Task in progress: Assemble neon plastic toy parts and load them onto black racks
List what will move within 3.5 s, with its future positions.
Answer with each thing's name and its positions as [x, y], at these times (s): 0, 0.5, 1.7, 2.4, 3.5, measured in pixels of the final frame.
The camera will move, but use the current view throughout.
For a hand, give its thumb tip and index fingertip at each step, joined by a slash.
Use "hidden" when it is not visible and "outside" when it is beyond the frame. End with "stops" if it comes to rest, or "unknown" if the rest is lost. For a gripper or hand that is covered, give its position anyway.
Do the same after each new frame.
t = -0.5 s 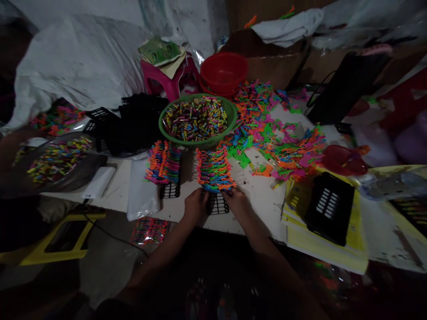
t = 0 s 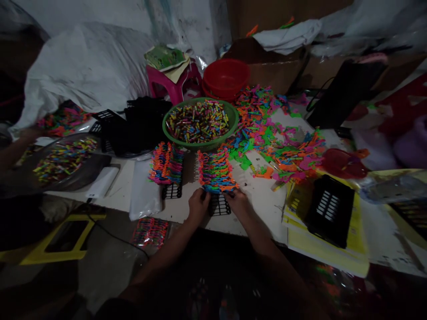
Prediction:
left hand: [208, 192]/[207, 197] [212, 194]/[206, 187] [207, 187]/[203, 186] [210, 194]/[208, 197] [225, 209]/[227, 209]
right hand: [224, 193]/[226, 192] [225, 193]/[226, 193] [224, 194]/[225, 190] [246, 189]/[245, 184] [272, 182]/[270, 178]

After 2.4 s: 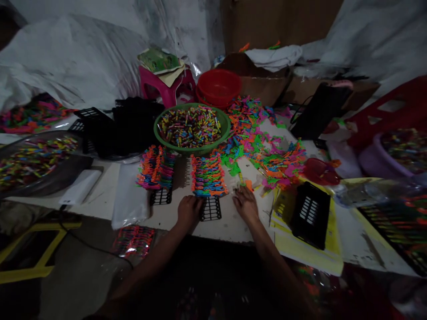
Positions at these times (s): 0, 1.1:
left hand: [201, 199]/[199, 202] [216, 215]/[218, 214]
right hand: [236, 194]/[235, 189] [261, 188]/[259, 184]

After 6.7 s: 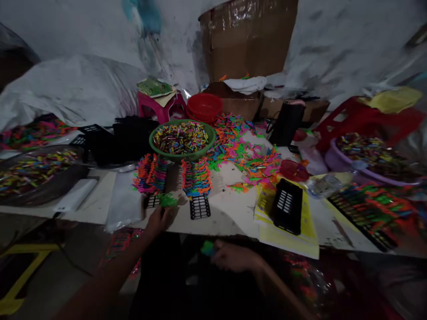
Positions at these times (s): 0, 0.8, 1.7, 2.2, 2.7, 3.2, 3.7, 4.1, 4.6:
green plastic toy parts: [168, 202] [168, 198] [178, 208] [186, 195] [192, 201] [194, 201] stops
orange plastic toy parts: [239, 187] [235, 184] [229, 201] [208, 193] [213, 202] stops
left hand: [169, 208]/[168, 209] [169, 208]/[168, 209] [179, 212]/[179, 211] [188, 202]/[190, 201] [193, 209]/[193, 209] stops
right hand: [212, 259]/[211, 263] [243, 183]/[240, 181] [225, 200]/[223, 197] [209, 197]/[211, 197] [214, 206]/[215, 206] [211, 206]/[212, 207] stops

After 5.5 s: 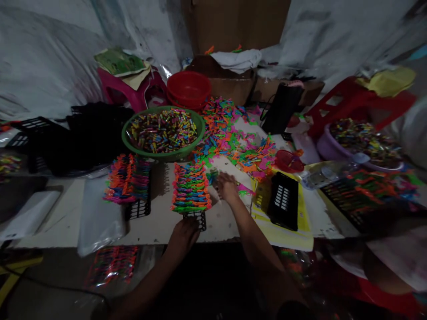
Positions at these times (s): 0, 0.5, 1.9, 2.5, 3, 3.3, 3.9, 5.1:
pink plastic toy parts: [243, 189] [216, 235] [180, 216] [178, 215] [184, 212] [185, 211] [187, 210] [183, 212]
left hand: [198, 230]/[201, 223] [215, 234]/[216, 230] [181, 221]/[180, 220] [181, 220]/[180, 217] [184, 217]/[182, 214] [186, 217]/[183, 215] [187, 215]/[184, 216] [194, 236]/[196, 224]

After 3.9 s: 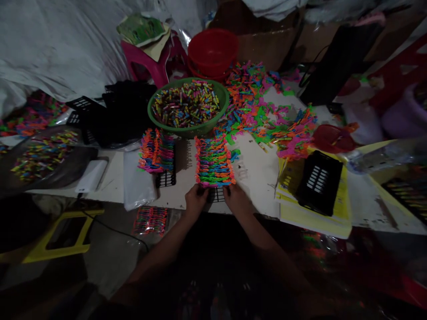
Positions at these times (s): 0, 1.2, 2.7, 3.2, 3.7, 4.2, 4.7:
orange plastic toy parts: hidden hidden [194, 206] [198, 190] [200, 188] stops
green plastic toy parts: hidden hidden hidden [231, 186] [224, 187] [220, 184] [219, 184]
left hand: [208, 189]/[205, 190] [215, 208]/[217, 198] [197, 206]/[198, 202] [200, 194]/[199, 191] [200, 193]/[199, 190] stops
right hand: [224, 187]/[224, 185] [247, 170]/[247, 164] unknown

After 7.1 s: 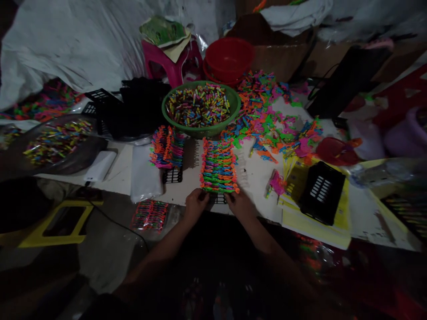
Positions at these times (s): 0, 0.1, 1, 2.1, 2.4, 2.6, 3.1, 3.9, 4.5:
pink plastic toy parts: [276, 184] [276, 184] [279, 182] [215, 200] [207, 200] [205, 202] [203, 193] [209, 191] [211, 191]
blue plastic toy parts: hidden hidden hidden [261, 180] [257, 173] [271, 171] [290, 195] [229, 195] [227, 192]
left hand: [208, 194]/[206, 197] [208, 194]/[206, 197] [208, 195]/[205, 191] [223, 211]/[226, 208] [208, 212]/[210, 207] [203, 208]/[203, 204] [205, 198]/[205, 194] stops
right hand: [226, 194]/[225, 192] [226, 194]/[224, 192] [264, 188]/[270, 192] [247, 188]/[242, 186] [255, 163]/[260, 163] [272, 171]/[273, 171] [264, 190]/[263, 188] [226, 196]/[227, 192] [226, 196]/[226, 197]

